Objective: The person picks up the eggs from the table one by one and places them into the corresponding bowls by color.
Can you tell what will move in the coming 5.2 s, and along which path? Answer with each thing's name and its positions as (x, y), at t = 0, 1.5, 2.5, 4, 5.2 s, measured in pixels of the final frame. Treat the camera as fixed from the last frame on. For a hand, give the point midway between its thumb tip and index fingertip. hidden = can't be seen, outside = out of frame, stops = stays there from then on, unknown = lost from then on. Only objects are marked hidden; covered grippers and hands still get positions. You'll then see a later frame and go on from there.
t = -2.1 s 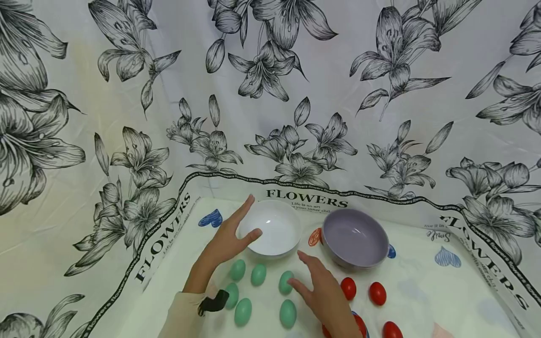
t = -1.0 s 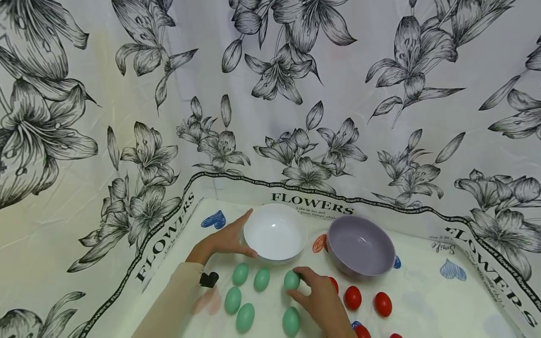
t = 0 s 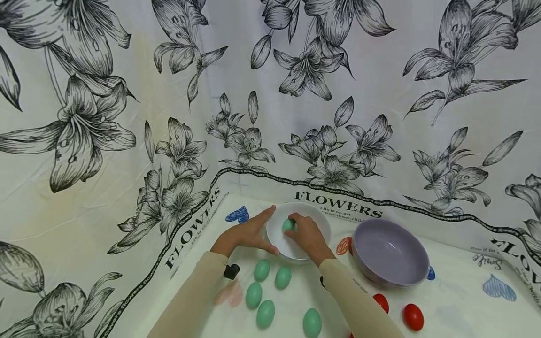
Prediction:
green egg: (288, 225) (293, 226) (293, 248) stops
green egg: (312, 323) (312, 323) (312, 323) (291, 217) (294, 225)
right hand: (281, 226) (290, 220) (304, 327) (284, 218) (286, 225)

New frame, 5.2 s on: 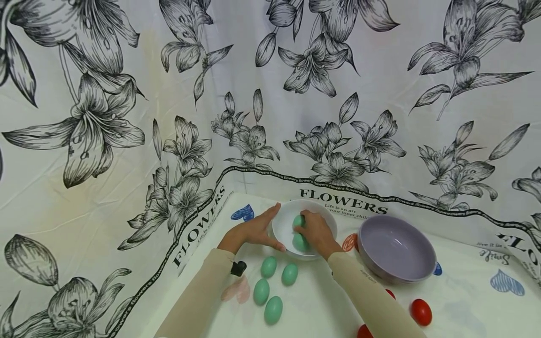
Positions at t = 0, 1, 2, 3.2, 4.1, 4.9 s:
green egg: (299, 223) (312, 238) stops
green egg: (289, 274) (289, 274) (291, 274) (310, 234) (302, 220) (301, 225)
right hand: (291, 222) (289, 245) (282, 276) (301, 238) (294, 221) (293, 226)

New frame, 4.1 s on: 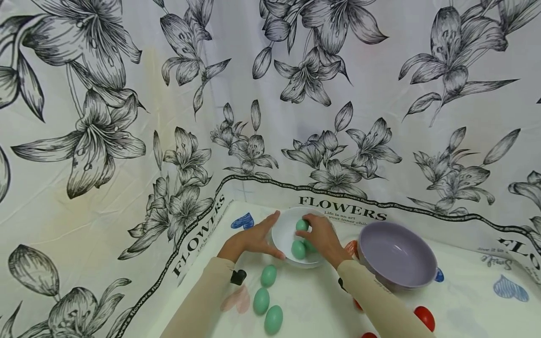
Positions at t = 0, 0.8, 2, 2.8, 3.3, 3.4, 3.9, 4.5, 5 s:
green egg: (273, 319) (273, 319) (273, 319) (273, 319) (273, 319) (274, 313) (295, 234) (288, 229) (287, 233)
right hand: (293, 228) (293, 233) (290, 242) (267, 322) (266, 321) (267, 314) (288, 238) (280, 231) (280, 236)

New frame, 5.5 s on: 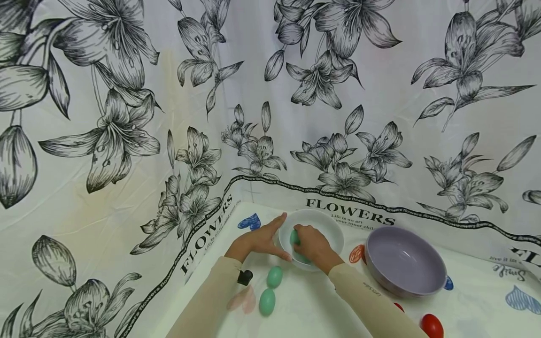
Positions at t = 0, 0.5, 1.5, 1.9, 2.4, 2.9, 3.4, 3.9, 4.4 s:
green egg: (267, 301) (267, 301) (267, 301) (267, 302) (266, 301) (268, 301) (289, 280) (338, 229) (331, 227)
right hand: (288, 239) (288, 233) (264, 282) (260, 300) (257, 304) (260, 304) (281, 282) (332, 231) (324, 229)

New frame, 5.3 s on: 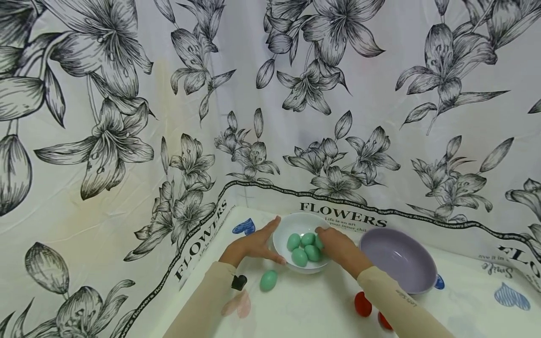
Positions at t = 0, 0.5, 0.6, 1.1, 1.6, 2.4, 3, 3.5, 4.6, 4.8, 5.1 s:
green egg: (268, 280) (268, 280) (268, 280) (268, 280) (268, 280) (268, 280) (267, 279) (269, 283) (303, 235) (304, 239) (302, 242)
right hand: (314, 243) (316, 247) (316, 247) (314, 248) (292, 236) (261, 280) (257, 279) (258, 286) (293, 238) (295, 241) (294, 245)

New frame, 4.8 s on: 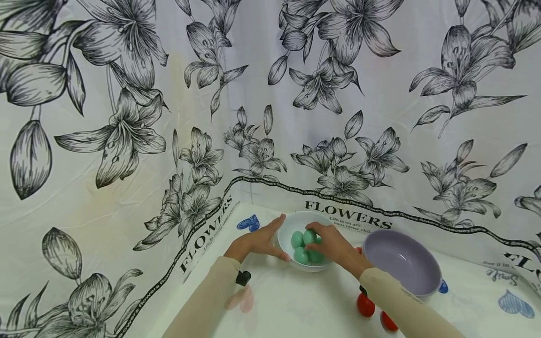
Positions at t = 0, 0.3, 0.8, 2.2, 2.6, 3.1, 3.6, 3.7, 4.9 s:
left hand: (281, 236) (281, 236) (282, 236) (282, 237) (281, 236) (281, 236) (281, 236) (281, 236) (365, 299)
right hand: (300, 239) (299, 243) (297, 246) (349, 232) (418, 251) (423, 270) stops

